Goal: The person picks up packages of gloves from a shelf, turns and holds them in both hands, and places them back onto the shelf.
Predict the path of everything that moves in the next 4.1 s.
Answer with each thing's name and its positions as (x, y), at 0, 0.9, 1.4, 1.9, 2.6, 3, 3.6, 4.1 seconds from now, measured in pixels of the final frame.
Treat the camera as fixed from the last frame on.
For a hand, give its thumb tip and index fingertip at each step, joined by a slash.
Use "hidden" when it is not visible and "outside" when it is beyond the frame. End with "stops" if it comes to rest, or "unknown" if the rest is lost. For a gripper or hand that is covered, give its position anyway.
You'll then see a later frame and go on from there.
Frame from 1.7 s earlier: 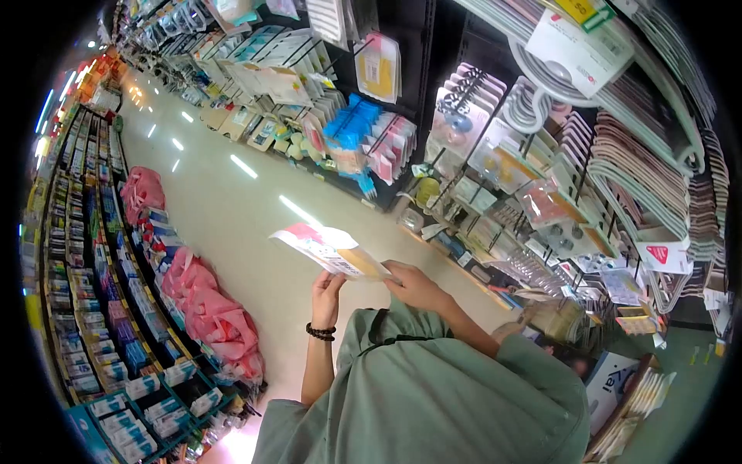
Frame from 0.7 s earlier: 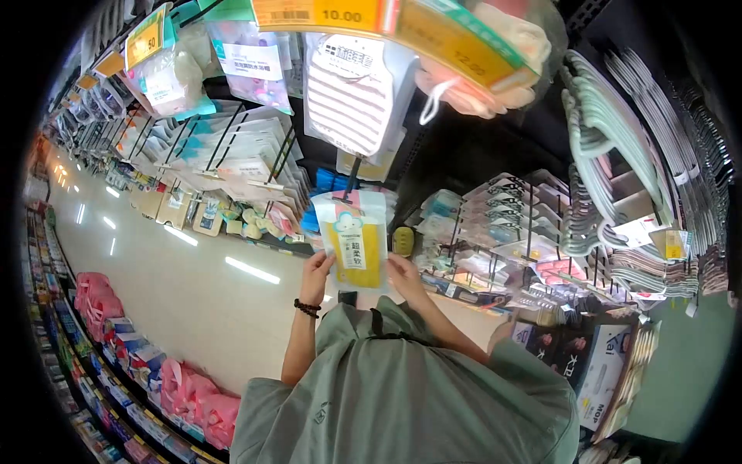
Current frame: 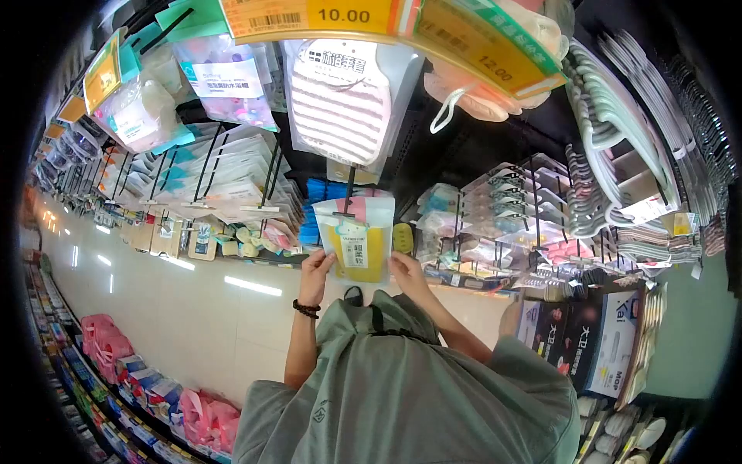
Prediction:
yellow rubber gloves package: (356, 240) (358, 168) stops
yellow rubber gloves package: hidden (637, 382) (637, 382) (637, 382) (637, 382) (637, 382) (633, 385) (621, 395)
left hand: (333, 258)/(337, 251) (333, 235)/(331, 232) (512, 348)/(524, 342) (552, 402)/(561, 403) (608, 376)/(610, 376) (627, 394)/(631, 394) (632, 398)/(637, 397) (632, 390)/(637, 382)
right hand: (389, 263)/(387, 256) (430, 324)/(425, 315) (529, 366)/(521, 354) (558, 423)/(560, 410) (618, 412)/(617, 404) (619, 410)/(620, 405) (624, 400)/(625, 393) (613, 407)/(617, 401)

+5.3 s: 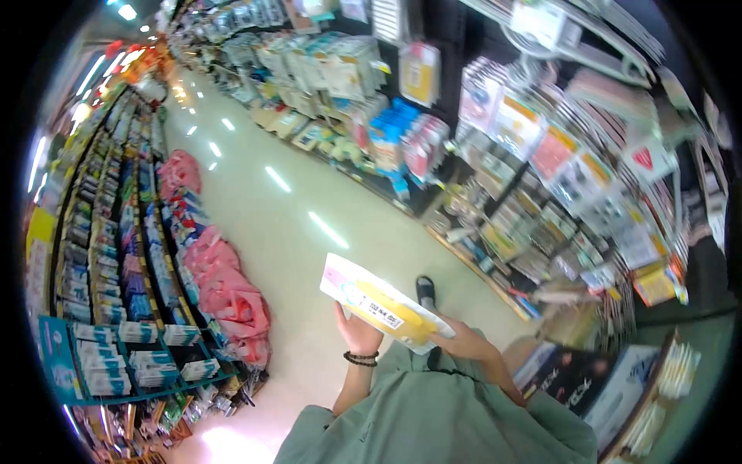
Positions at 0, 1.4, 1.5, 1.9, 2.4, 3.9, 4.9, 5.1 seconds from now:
yellow rubber gloves package: (383, 305) (385, 115) (383, 112) (388, 106) (394, 88) hidden hidden hidden
left hand: (336, 303)/(364, 284) (367, 90)/(377, 93) (366, 84)/(373, 89) (373, 77)/(379, 83) (387, 68)/(389, 75) (485, 329)/(496, 338) (602, 462)/outside outside
right hand: (431, 336)/(425, 322) (394, 153)/(394, 158) (390, 150)/(391, 156) (383, 142)/(384, 148) (385, 142)/(399, 140) (460, 381)/(474, 369) outside/(587, 461) outside

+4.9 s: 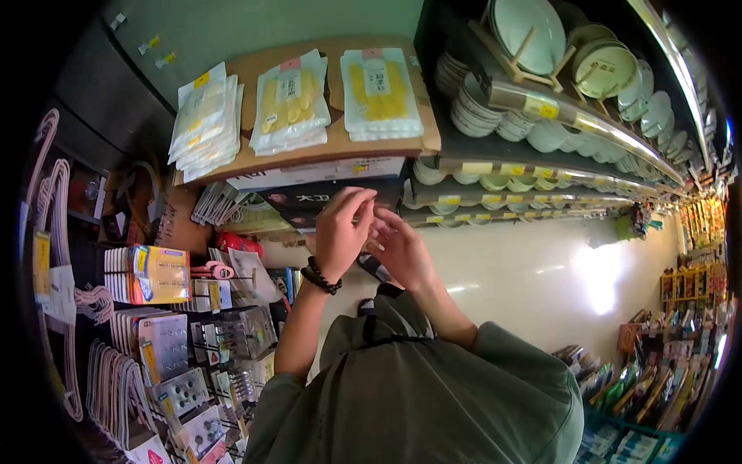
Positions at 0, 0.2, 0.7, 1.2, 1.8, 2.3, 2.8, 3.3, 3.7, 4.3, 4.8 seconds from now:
yellow rubber gloves package: (378, 90) (378, 90) (378, 90) (373, 170) (371, 387) outside outside outside outside outside outside
left hand: (369, 203)/(372, 193) (379, 144)/(380, 135) (380, 124)/(383, 114) (378, 245)/(377, 228) (346, 420)/(343, 403) outside outside outside outside outside outside
right hand: (397, 218)/(379, 211) (403, 166)/(386, 153) (392, 150)/(376, 146) (391, 239)/(372, 233) (375, 408)/(370, 414) outside outside outside outside outside outside

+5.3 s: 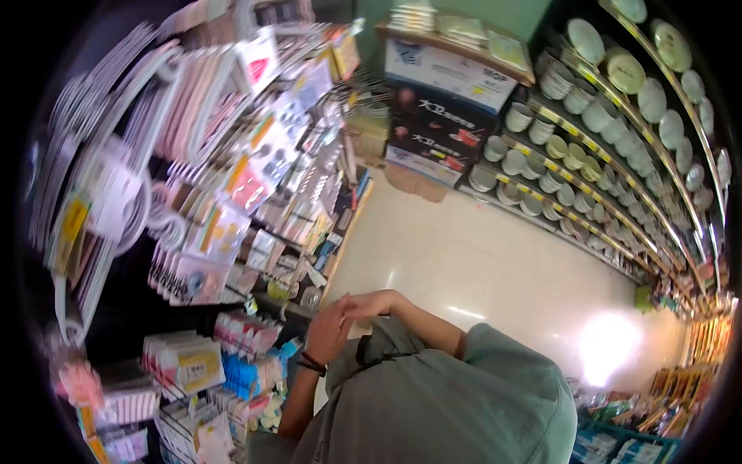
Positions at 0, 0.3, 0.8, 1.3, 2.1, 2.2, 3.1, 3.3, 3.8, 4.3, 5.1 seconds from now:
yellow rubber gloves package: (508, 50) (508, 50) (508, 50) (508, 50) (508, 50) (506, 54) (470, 121) (447, 175) (405, 272) (324, 354) (238, 382)
left hand: (347, 315)/(343, 298) (451, 289)/(459, 262) (493, 194)/(500, 180) (508, 99)/(511, 92) (514, 73)/(517, 67) (513, 70)/(515, 65) (482, 123)/(478, 124) (462, 172)/(458, 173) (465, 259)/(453, 265) (353, 372)/(342, 372) (237, 403)/(235, 397)
right hand: (342, 317)/(330, 321) (438, 239)/(405, 234) (509, 186)/(486, 175) (531, 129)/(516, 123) (522, 70)/(509, 69) (519, 68)/(507, 68) (502, 145)/(488, 151) (468, 158)/(466, 174) (427, 244)/(417, 258) (341, 302)/(332, 311) (248, 360)/(251, 360)

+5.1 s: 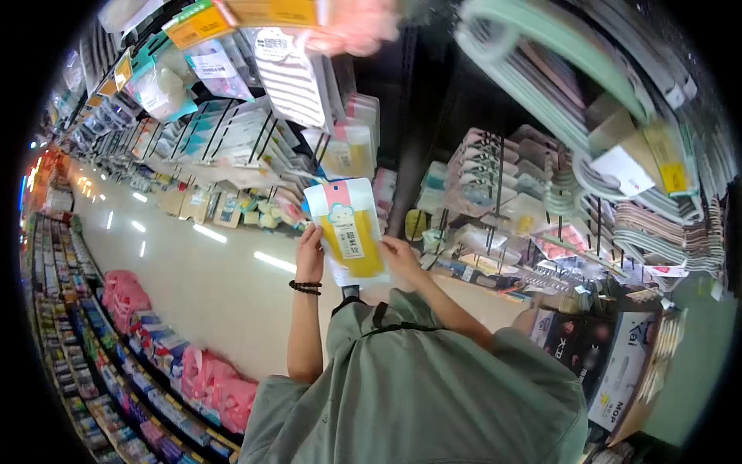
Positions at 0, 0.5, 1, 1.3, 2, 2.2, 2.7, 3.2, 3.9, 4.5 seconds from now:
yellow rubber gloves package: (348, 231) (322, 198) (320, 195) (318, 200) (323, 209) (317, 210) (316, 202) (324, 175) (348, 145) (355, 146)
left hand: (318, 228)/(324, 222) (301, 195)/(309, 187) (301, 185)/(308, 180) (299, 182)/(304, 177) (300, 197)/(303, 192) (297, 200)/(301, 192) (296, 189)/(302, 181) (305, 163)/(309, 157) (322, 132)/(322, 125) (355, 171)/(356, 155)
right hand: (378, 244)/(377, 245) (360, 222)/(359, 219) (354, 221)/(357, 215) (355, 229)/(358, 216) (361, 217)/(367, 207) (352, 202)/(350, 200) (350, 187)/(351, 184) (360, 148)/(363, 145) (372, 133)/(374, 127) (435, 331)/(434, 325)

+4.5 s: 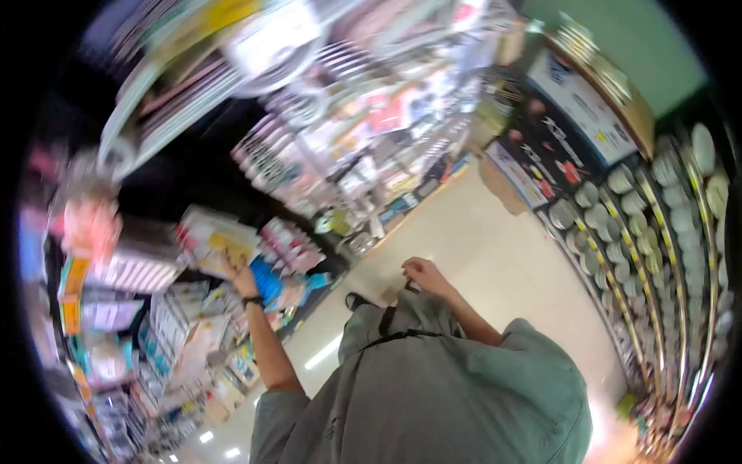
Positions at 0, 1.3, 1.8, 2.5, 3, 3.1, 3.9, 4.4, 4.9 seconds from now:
pale yellow latex gloves package: hidden (616, 77) (616, 77) (619, 94) (606, 111) (602, 113) (532, 199) (436, 294) (351, 302)
left hand: (238, 257)/(226, 249) (584, 158)/(585, 161) (623, 92)/(623, 97) (626, 105)/(626, 107) (609, 132)/(607, 124) (601, 132)/(590, 116) (575, 259)/(575, 252) (468, 319)/(443, 331) (359, 330)/(353, 325)
right hand: (405, 270)/(401, 268) (602, 176)/(596, 172) (622, 129)/(618, 127) (631, 110)/(623, 103) (619, 129)/(610, 120) (619, 132)/(610, 121) (577, 220)/(555, 214) (486, 284)/(463, 294) (371, 293)/(348, 283)

